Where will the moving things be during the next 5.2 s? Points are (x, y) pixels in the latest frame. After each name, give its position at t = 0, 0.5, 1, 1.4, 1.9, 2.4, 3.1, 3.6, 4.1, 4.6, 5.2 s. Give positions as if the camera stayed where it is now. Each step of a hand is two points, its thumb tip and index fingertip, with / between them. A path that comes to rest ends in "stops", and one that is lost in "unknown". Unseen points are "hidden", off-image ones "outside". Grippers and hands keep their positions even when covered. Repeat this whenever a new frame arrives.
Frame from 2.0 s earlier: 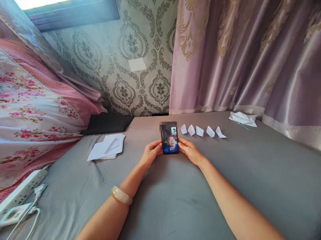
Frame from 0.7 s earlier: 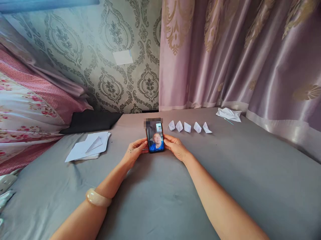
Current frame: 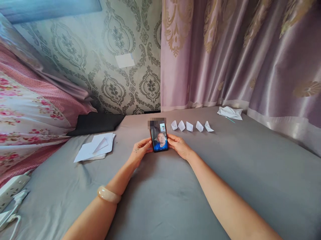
right hand: (166, 139)/(162, 134) (166, 139)/(162, 133) (166, 137)/(163, 132) (167, 137)/(163, 132) (167, 138)/(163, 133) (167, 136)/(165, 130) (176, 137)/(172, 131) (171, 144)/(164, 138) (170, 142)/(164, 136) (167, 140)/(163, 137) (166, 139)/(164, 135)

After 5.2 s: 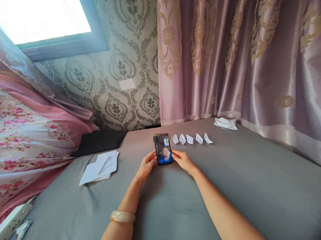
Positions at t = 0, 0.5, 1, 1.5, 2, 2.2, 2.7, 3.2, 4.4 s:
right hand: (169, 154)/(166, 150) (170, 153)/(166, 149) (175, 149)/(173, 139) (175, 156)/(168, 149) (176, 155)/(172, 144) (178, 151)/(176, 140) (173, 156)/(167, 149) unknown

